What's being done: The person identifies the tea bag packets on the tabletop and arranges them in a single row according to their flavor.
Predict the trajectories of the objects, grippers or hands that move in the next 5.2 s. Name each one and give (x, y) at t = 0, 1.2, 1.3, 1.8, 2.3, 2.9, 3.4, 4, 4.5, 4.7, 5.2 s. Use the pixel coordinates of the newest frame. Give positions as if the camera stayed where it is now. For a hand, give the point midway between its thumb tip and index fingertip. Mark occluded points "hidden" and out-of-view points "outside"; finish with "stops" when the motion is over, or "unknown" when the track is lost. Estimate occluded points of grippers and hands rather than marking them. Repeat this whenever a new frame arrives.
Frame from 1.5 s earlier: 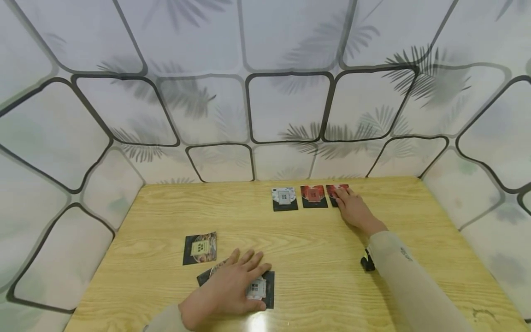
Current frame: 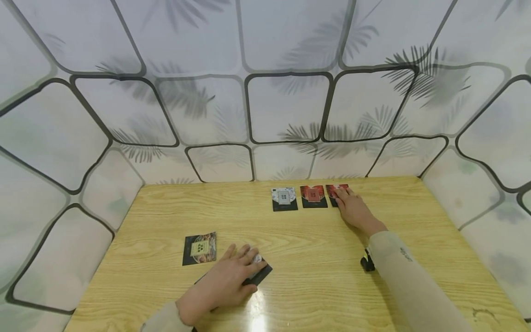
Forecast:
silver and black tea packet: (253, 267) (256, 252) (256, 251) (256, 249) (256, 248) (252, 242) (251, 231) (251, 224) (250, 217) (250, 215) (251, 210)
left hand: (263, 274) (255, 254) (254, 254) (257, 251) (259, 247) (255, 240) (253, 230) (252, 222) (252, 215) unknown

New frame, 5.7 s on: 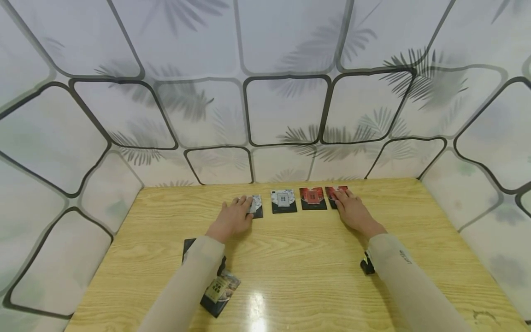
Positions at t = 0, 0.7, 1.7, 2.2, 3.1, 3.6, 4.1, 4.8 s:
gold and black tea packet: (218, 292) (218, 292) (218, 292) (218, 292) (218, 292) (218, 292) (219, 293) (222, 279)
left hand: (253, 205) (254, 202) (256, 204) (255, 216) (255, 252) (245, 266) (237, 271) (238, 259)

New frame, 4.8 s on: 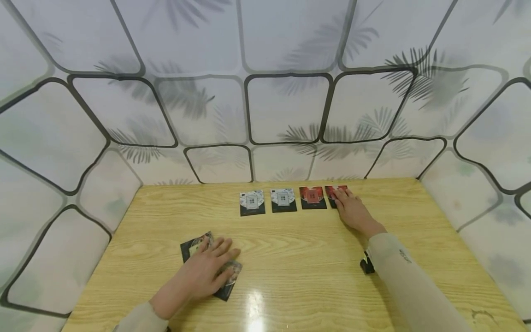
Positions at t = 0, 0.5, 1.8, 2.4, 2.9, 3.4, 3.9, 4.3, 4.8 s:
gold and black tea packet: (222, 279) (224, 272) (221, 258) (220, 256) (219, 246) (218, 234) (219, 222) (220, 213) (220, 207)
left hand: (237, 259) (236, 258) (229, 247) (229, 244) (227, 236) (226, 226) (226, 214) (226, 204) (225, 199)

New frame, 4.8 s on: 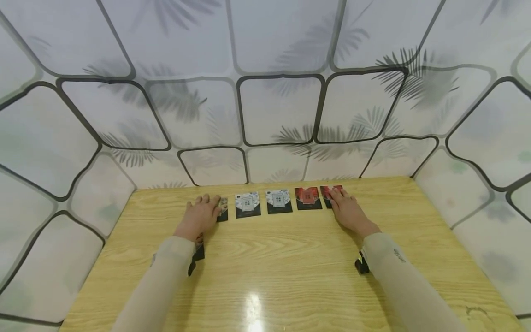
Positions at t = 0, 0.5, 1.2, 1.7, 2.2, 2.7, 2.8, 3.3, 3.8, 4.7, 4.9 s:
gold and black tea packet: (189, 248) (189, 248) (189, 248) (188, 246) (185, 244) (184, 241) (183, 240) (182, 232) (183, 227) (186, 222) (186, 222)
left hand: (220, 201) (213, 210) (204, 236) (201, 243) (196, 242) (197, 238) (197, 237) (195, 230) (196, 225) (198, 220) (198, 220)

